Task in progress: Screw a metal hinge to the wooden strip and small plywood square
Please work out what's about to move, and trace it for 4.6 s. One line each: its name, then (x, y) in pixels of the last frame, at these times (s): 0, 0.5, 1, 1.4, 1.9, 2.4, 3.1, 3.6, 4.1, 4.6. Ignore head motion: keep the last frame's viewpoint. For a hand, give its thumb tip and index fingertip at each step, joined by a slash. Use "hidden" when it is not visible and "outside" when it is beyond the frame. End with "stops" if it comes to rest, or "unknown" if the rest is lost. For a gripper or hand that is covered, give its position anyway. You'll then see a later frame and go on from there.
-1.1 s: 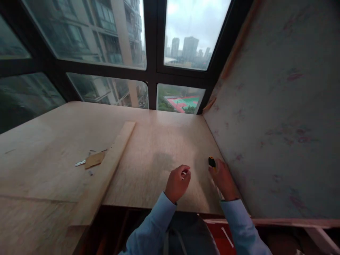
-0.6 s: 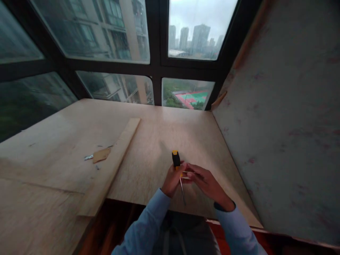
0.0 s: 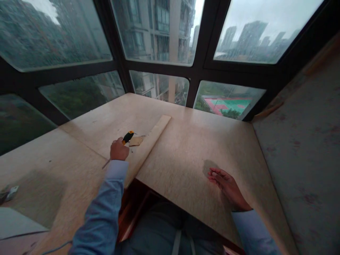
black and yellow screwdriver: (122, 144) (119, 151) (120, 151) (120, 151) (120, 151) (120, 151) (120, 151) (120, 150) (120, 152) (130, 146)
left hand: (125, 148)/(124, 139) (125, 146)/(122, 141) (188, 163)/(190, 160) (206, 171)/(209, 170) (205, 174)/(208, 173) (205, 174)/(208, 173) (185, 164)/(185, 163) (127, 150)/(120, 145) (120, 155)/(118, 150) (132, 149)/(130, 145)
right hand: (213, 173)/(211, 169) (211, 173)/(210, 170) (214, 172)/(211, 169) (243, 169)/(242, 174) (242, 169)/(241, 173) (241, 169)/(240, 172) (240, 170)/(241, 173) stops

